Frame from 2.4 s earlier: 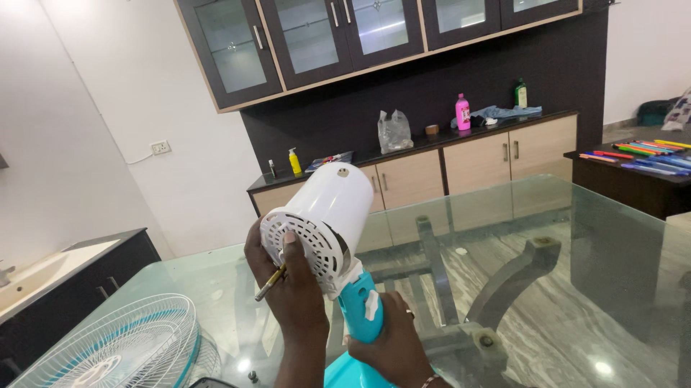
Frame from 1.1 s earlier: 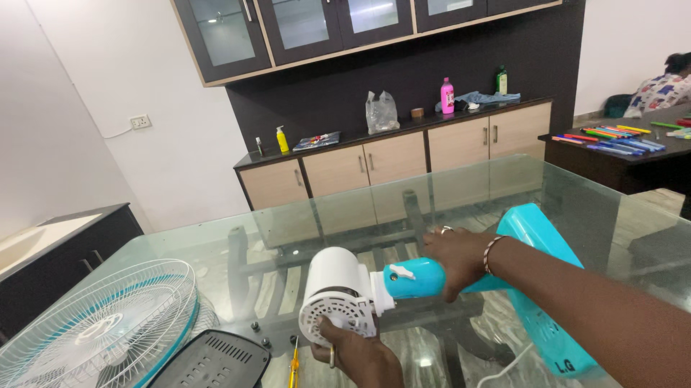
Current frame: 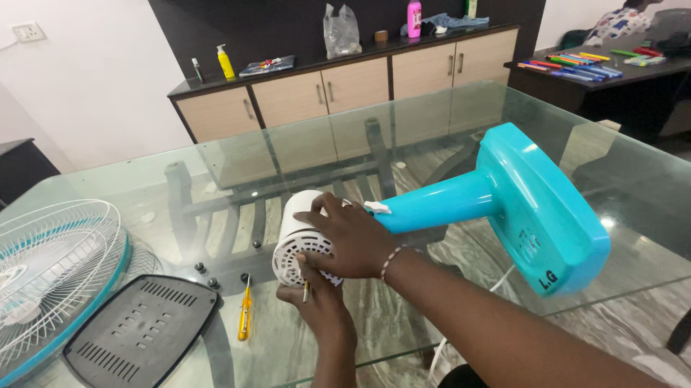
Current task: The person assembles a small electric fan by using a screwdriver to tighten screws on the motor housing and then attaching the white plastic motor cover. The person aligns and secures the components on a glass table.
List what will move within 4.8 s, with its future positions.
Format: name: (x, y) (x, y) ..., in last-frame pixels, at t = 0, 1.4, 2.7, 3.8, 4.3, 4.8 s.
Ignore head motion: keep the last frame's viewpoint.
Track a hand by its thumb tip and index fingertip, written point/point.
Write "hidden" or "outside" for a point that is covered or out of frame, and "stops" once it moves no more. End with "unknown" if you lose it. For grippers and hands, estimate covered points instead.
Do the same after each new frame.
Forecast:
teal fan body with white motor housing: (432, 207) (459, 199) (457, 208) (452, 201) (454, 202) (447, 193)
left hand: (303, 259)/(302, 273) (343, 279)/(298, 247) (294, 240)/(308, 237) (316, 274)/(296, 230) (322, 282)/(298, 234) (321, 285)/(296, 239)
right hand: (304, 261)/(299, 216) (364, 273)/(350, 208) (423, 226)/(404, 192) (421, 219)/(416, 194) (418, 224)/(413, 199) (413, 218)/(406, 192)

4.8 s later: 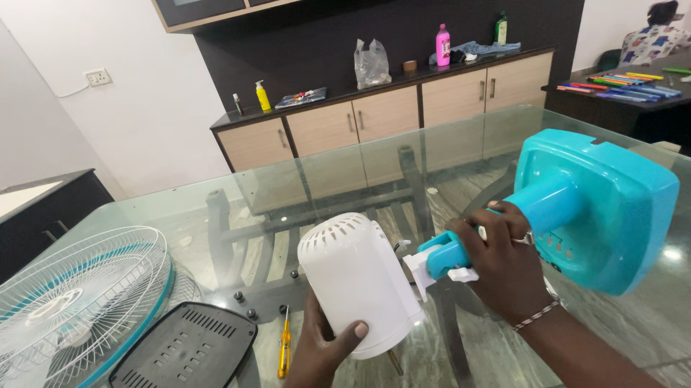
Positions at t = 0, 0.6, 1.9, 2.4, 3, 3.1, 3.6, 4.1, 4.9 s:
teal fan body with white motor housing: (497, 228) (465, 219) (457, 219) (458, 219) (437, 218) (439, 215) (436, 218) (439, 218) (441, 216)
left hand: (363, 324)/(334, 273) (351, 317)/(335, 290) (349, 314)/(326, 285) (347, 319)/(327, 283) (322, 303)/(306, 280) (319, 300)/(301, 283) (348, 315)/(304, 278) (350, 314)/(305, 282) (339, 307)/(309, 281)
right hand: (458, 254)/(452, 227) (441, 253)/(426, 217) (399, 318)/(394, 298) (397, 318)/(401, 299) (359, 308)/(358, 280) (358, 304)/(355, 279) (364, 288)/(359, 272) (344, 302)/(335, 274) (344, 292)/(338, 273)

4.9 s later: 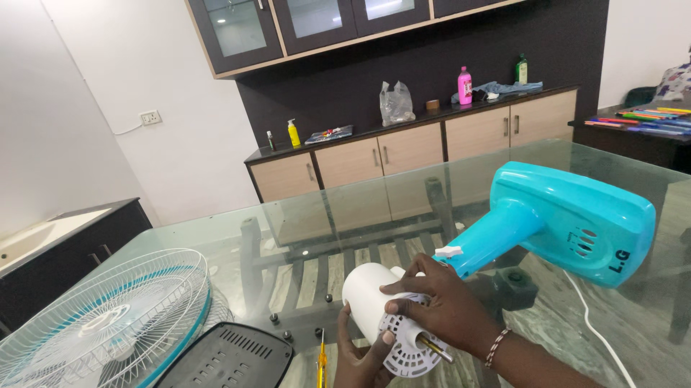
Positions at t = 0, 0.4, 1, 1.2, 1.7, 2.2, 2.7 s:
teal fan body with white motor housing: (484, 239) (481, 240) (477, 240) (476, 242) (471, 248) stops
left hand: (383, 328)/(349, 304) (354, 313)/(349, 311) (356, 311)/(344, 311) (351, 311)/(340, 316) (351, 309)/(369, 298) (348, 312)/(378, 297) (333, 314)/(379, 299)
right hand: (390, 311)/(384, 292) (389, 302)/(408, 289) (386, 297)/(403, 287) (385, 298)/(401, 289) (375, 326)/(381, 293) (374, 322)/(379, 296) (366, 304)/(375, 280)

